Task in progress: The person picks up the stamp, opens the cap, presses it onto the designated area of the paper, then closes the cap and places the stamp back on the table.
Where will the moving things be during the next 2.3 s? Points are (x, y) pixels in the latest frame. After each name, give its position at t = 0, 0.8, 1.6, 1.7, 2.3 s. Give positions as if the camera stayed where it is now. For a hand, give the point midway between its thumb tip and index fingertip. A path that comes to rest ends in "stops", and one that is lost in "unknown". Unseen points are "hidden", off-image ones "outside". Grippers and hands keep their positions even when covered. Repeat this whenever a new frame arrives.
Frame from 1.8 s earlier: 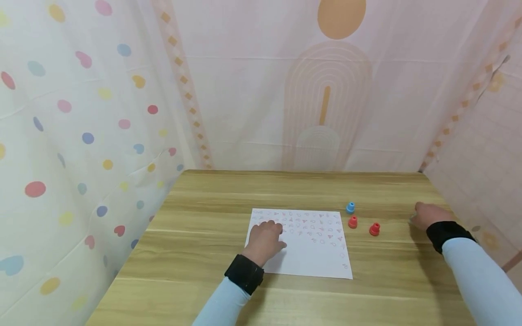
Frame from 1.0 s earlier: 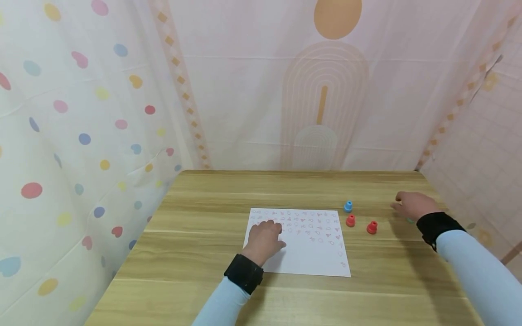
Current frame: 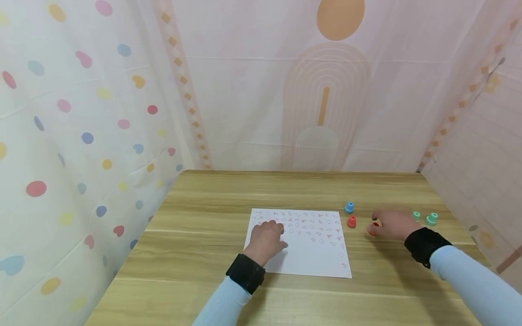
red stamp: (373, 229) (373, 226) (367, 214) (364, 212) (339, 209)
red stamp cap: (372, 233) hidden (364, 218) (362, 215) (335, 213)
right hand: (357, 225) (356, 229) (350, 216) (348, 214) (324, 213)

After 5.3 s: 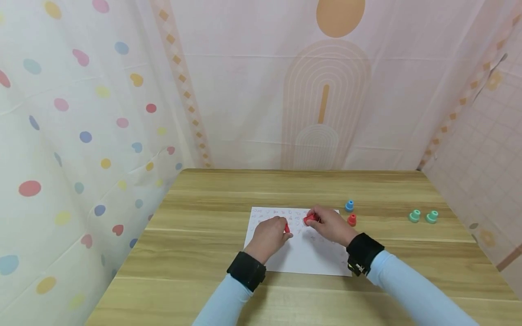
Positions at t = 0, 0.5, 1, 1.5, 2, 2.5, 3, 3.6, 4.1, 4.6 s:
red stamp: (310, 218) (305, 230) (303, 232) stops
right hand: (294, 222) (292, 233) (292, 233) stops

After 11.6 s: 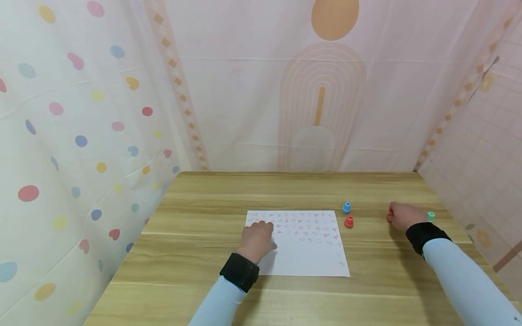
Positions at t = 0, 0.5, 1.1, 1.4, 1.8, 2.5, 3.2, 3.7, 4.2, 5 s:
coral red stamp: (349, 221) (349, 221) (349, 221) (349, 221) (349, 221) (349, 218) (346, 214) (334, 218) (322, 224) (302, 232)
coral red stamp cap: (349, 225) (349, 225) (349, 225) (349, 225) (349, 225) (346, 223) (344, 220) (329, 221) (318, 227) (297, 235)
left hand: (261, 239) (261, 239) (262, 238) (262, 239) (262, 240) (262, 240) (263, 241) (265, 240) (270, 239) (278, 237)
right hand: (376, 216) (377, 217) (377, 204) (362, 204) (345, 207) (333, 220) (329, 216) (316, 220) (305, 226) (286, 234)

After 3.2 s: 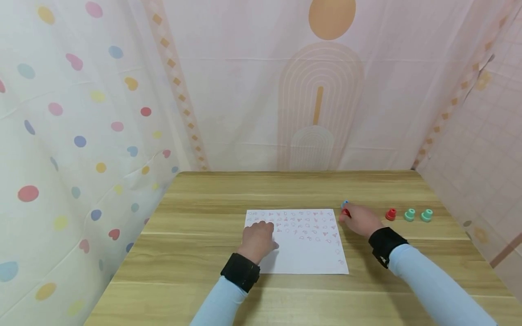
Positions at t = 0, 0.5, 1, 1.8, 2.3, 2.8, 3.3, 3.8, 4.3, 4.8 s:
coral red stamp: (345, 213) (333, 216) (321, 222) (302, 231) (298, 229) (298, 228) (307, 221) (320, 222) (325, 228) (331, 236)
coral red stamp cap: (343, 218) (328, 220) (317, 226) (297, 233) (292, 232) (291, 230) (288, 229) stops
left hand: (263, 239) (265, 239) (270, 238) (278, 236) (281, 236) (281, 236) (278, 236) stops
right hand: (328, 215) (315, 219) (304, 224) (286, 233) (281, 232) (281, 230) (291, 222) (303, 224) (309, 232) (315, 239)

